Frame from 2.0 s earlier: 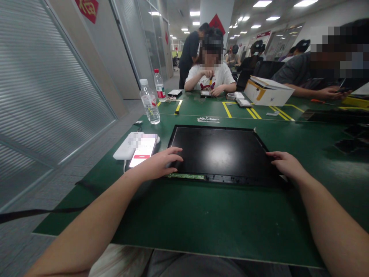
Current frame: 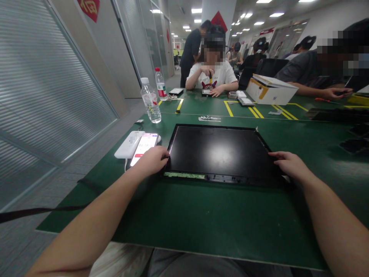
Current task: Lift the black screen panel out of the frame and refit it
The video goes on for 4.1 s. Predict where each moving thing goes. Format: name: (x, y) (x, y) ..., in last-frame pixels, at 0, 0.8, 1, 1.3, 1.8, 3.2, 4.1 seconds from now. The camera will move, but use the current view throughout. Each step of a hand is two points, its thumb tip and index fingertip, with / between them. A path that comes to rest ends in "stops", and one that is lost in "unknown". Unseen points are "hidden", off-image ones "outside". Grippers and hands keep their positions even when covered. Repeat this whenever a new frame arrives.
left hand: (166, 159)/(170, 159) (167, 154)/(171, 153) (167, 154)/(172, 154) (165, 154)/(172, 150) (165, 154)/(172, 149) unknown

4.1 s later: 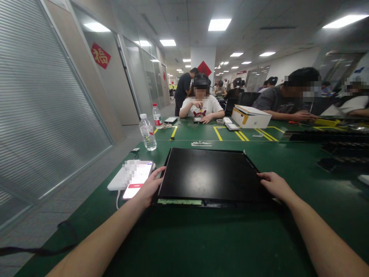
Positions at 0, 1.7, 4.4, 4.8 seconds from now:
black screen panel: (209, 174) (212, 166) (286, 162) (285, 162)
left hand: (170, 178)/(165, 168) (169, 172)/(169, 160) (178, 192)/(179, 181) (178, 192)/(179, 181)
right hand: (262, 180)/(256, 177) (262, 172)/(262, 169) (295, 179)/(304, 178) (294, 180)/(304, 178)

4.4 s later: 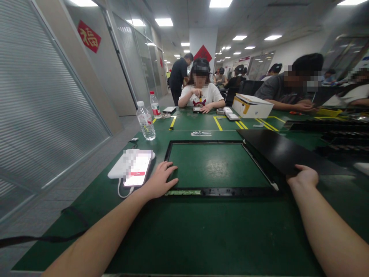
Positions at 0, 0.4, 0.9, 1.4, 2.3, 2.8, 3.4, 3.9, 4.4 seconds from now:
black screen panel: (285, 151) (283, 151) (283, 151) (285, 150) (245, 142) (217, 158) (205, 157) (205, 159) (209, 160)
left hand: (178, 180)/(179, 169) (178, 180)/(178, 169) (177, 180)/(178, 169) (177, 177)/(177, 168) (155, 153)/(163, 151) (158, 159)/(165, 149) (155, 156)/(160, 146) (159, 159)/(164, 148) (162, 160)/(166, 150)
right hand: (292, 166)/(301, 165) (291, 167)/(301, 166) (291, 167)/(300, 164) (294, 164)/(303, 162) (285, 155)/(286, 151) unknown

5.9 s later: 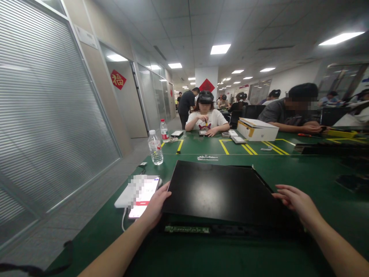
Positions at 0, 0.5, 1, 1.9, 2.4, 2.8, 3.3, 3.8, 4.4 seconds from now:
left hand: (173, 192)/(177, 181) (175, 193)/(179, 180) (176, 193)/(179, 181) (177, 194)/(180, 183) (177, 197)/(179, 184) (176, 198)/(177, 187) (177, 195)/(178, 183) stops

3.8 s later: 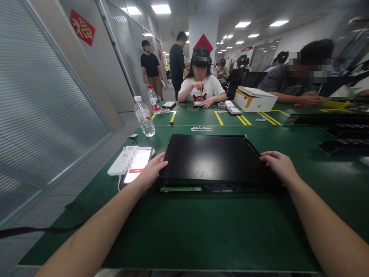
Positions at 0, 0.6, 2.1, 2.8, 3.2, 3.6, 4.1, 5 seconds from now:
left hand: (171, 162)/(173, 152) (172, 163)/(172, 153) (171, 164)/(172, 153) (171, 162)/(172, 152) (171, 165)/(170, 156) (171, 168)/(169, 159) (170, 168)/(169, 160) (174, 181)/(176, 166)

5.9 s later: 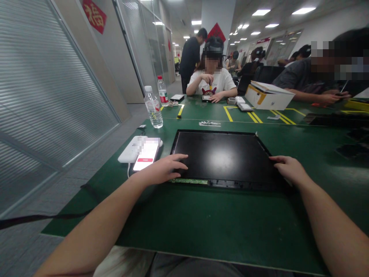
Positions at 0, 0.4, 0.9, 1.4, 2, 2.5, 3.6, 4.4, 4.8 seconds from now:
left hand: (179, 176)/(188, 172) (178, 175)/(188, 170) (179, 172)/(186, 167) (172, 159)/(176, 155) (172, 158)/(176, 155) (172, 158)/(176, 155) (170, 158)/(178, 153) (176, 156)/(173, 144) (177, 158)/(174, 145)

